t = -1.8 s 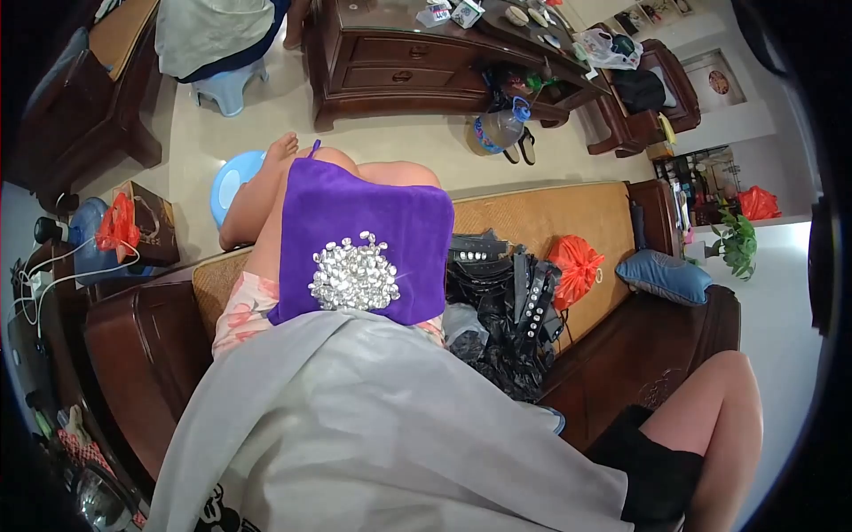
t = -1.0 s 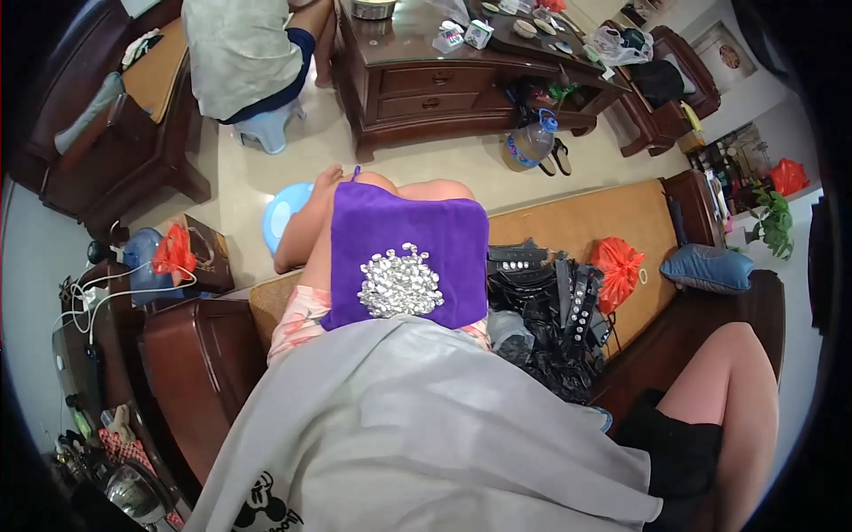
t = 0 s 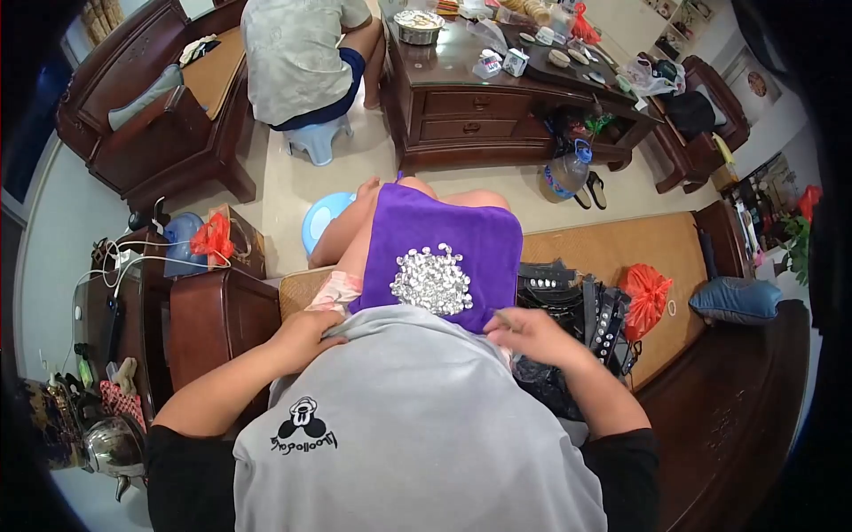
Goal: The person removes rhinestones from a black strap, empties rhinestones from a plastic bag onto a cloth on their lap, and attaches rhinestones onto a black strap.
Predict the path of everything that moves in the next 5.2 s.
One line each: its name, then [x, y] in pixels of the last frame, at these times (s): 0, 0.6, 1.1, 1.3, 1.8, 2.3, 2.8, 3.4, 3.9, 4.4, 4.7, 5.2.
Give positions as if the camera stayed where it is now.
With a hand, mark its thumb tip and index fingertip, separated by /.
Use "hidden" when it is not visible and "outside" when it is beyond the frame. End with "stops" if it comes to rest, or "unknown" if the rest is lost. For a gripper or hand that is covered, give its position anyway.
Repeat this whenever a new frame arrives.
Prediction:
purple cloth with rhinestones: [441, 255] [444, 263] [448, 269] [445, 270] [446, 268] [459, 261] [475, 245] [478, 235] [476, 244] [464, 248] [444, 250] [403, 247]
small metal tool: [503, 321] [577, 278] [574, 284] [532, 277] [531, 276] [552, 262] [563, 248] [561, 231] [564, 233] [566, 235] [554, 240] [523, 227]
left hand: [340, 332]/[336, 328] [369, 271]/[358, 278] [390, 249]/[377, 254] [384, 246]/[372, 251] [391, 239]/[390, 232] [393, 225]/[397, 217] [428, 199]/[433, 194] [423, 196]/[424, 192] [406, 216]/[412, 214] [383, 225]/[391, 220] [350, 229]/[361, 222] [290, 240]/[306, 229]
right hand: [498, 330]/[495, 330] [571, 282]/[561, 287] [561, 285]/[556, 288] [513, 281]/[515, 283] [519, 278]/[519, 279] [539, 266]/[535, 274] [553, 252]/[549, 257] [548, 234]/[543, 240] [551, 237]/[548, 242] [550, 241]/[546, 250] [534, 248]/[531, 258] [501, 236]/[497, 247]

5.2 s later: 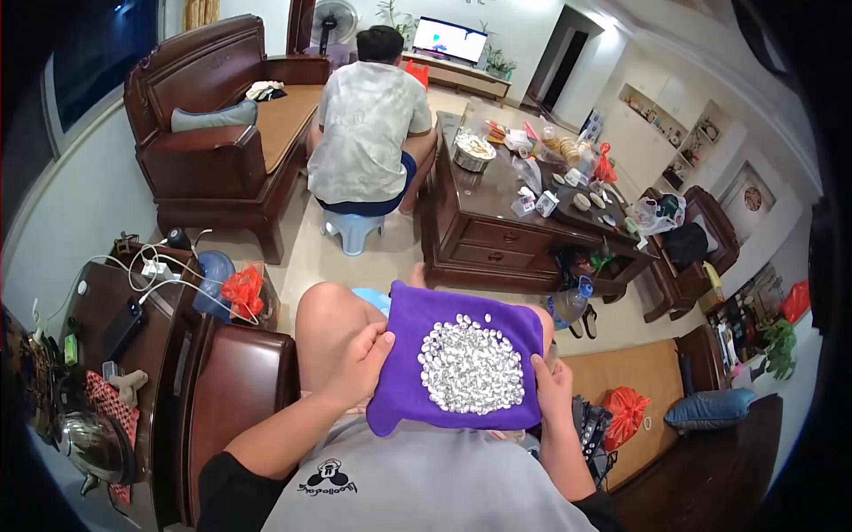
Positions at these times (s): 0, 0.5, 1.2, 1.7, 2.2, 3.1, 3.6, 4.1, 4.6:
purple cloth with rhinestones: [459, 359] [443, 340] [437, 374] [413, 375] [409, 374] [416, 372] [422, 348] stops
small metal tool: [552, 356] [529, 346] [510, 377] [489, 371] hidden hidden [529, 328] [499, 328] [461, 357]
black strap with rhinestones: hidden hidden hidden [539, 373] [528, 384] [565, 369] [470, 360] [444, 346] [444, 353]
left hand: [390, 338]/[399, 331] [380, 315]/[388, 310] [386, 361]/[391, 352] [351, 367]/[348, 351] [353, 368]/[351, 348] [356, 370]/[354, 345] [420, 350]/[425, 338] [432, 361]/[437, 353] [436, 368]/[440, 362]
right hand: [536, 362]/[531, 369] [515, 349]/[511, 356] [497, 376]/[501, 371] [474, 374]/[480, 375] [541, 389]/[541, 387] [579, 371]/[582, 371] [513, 333]/[510, 331] [488, 333]/[484, 323] [465, 366]/[459, 352]

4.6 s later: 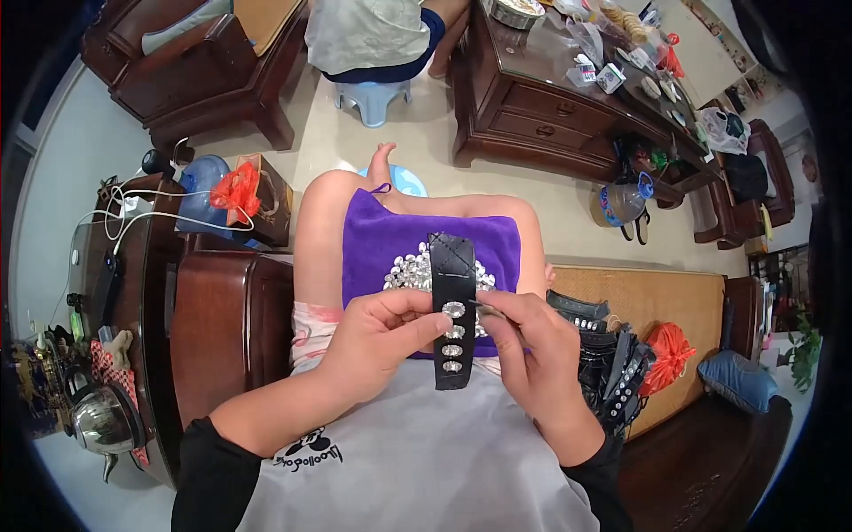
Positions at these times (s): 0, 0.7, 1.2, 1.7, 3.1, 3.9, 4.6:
small metal tool: [487, 310] [480, 321] hidden hidden [499, 334] [503, 347] [505, 330]
black strap with rhinestones: [454, 313] [463, 311] [470, 336] [477, 353] [473, 362] [483, 364] [489, 345]
left hand: [444, 324]/[453, 311] [452, 333]/[454, 322] [451, 342]/[455, 332] [461, 350]/[462, 342] [462, 330]/[466, 330] [474, 334]/[474, 341] [474, 343]/[459, 347]
right hand: [492, 324]/[485, 304] [501, 331]/[485, 315] [513, 338]/[497, 321] [513, 352]/[498, 331] [505, 343]/[511, 338] [512, 345]/[520, 341] [505, 340]/[520, 324]

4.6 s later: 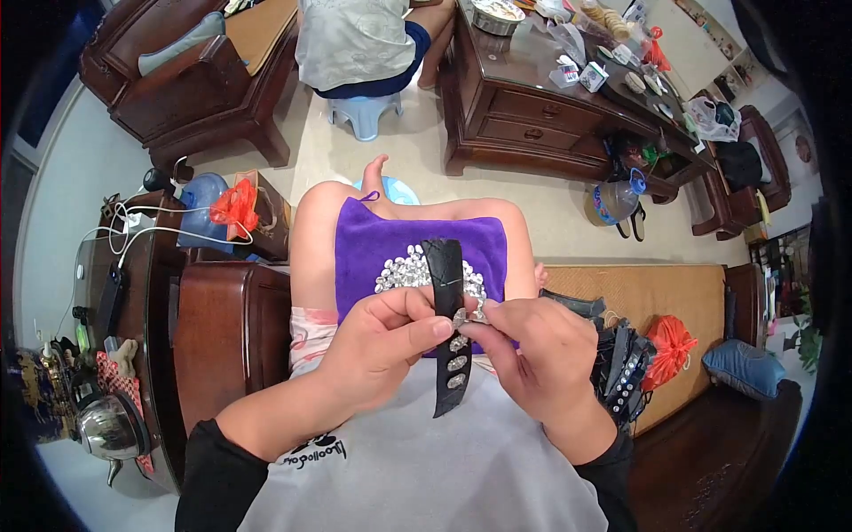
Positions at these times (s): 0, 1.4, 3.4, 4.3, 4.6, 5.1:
black strap with rhinestones: [454, 326] [457, 306] [460, 316] [453, 306] [450, 313] [443, 334]
left hand: [447, 329]/[431, 333] [435, 329]/[428, 327] [442, 340]/[444, 327] [431, 320]/[434, 312] [433, 316]/[439, 310] [433, 326]/[439, 320]
right hand: [480, 327]/[490, 309] [489, 334]/[486, 314] [489, 344]/[472, 319] [487, 341]/[473, 321] [483, 341]/[471, 322] [478, 347]/[464, 328]

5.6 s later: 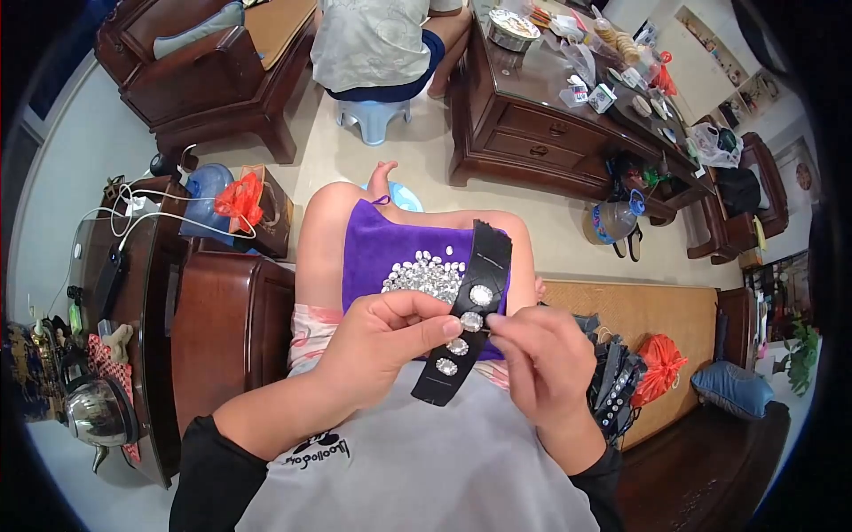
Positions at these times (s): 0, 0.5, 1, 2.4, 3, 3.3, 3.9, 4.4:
black strap with rhinestones: [473, 315] [481, 309] [469, 296] [473, 316] [482, 305] [482, 304] [467, 301] [455, 304]
left hand: [451, 326]/[455, 318] [453, 335]/[462, 327] [449, 330]/[453, 322] [460, 335]/[461, 334] [450, 338]/[453, 332] [450, 343]/[454, 336] [451, 339]/[431, 338] [452, 342]/[434, 348]
right hand: [503, 338]/[495, 321] [497, 331]/[500, 308] [492, 342]/[488, 323] [497, 342]/[500, 330] [491, 344]/[485, 325] [486, 344]/[481, 324] stops

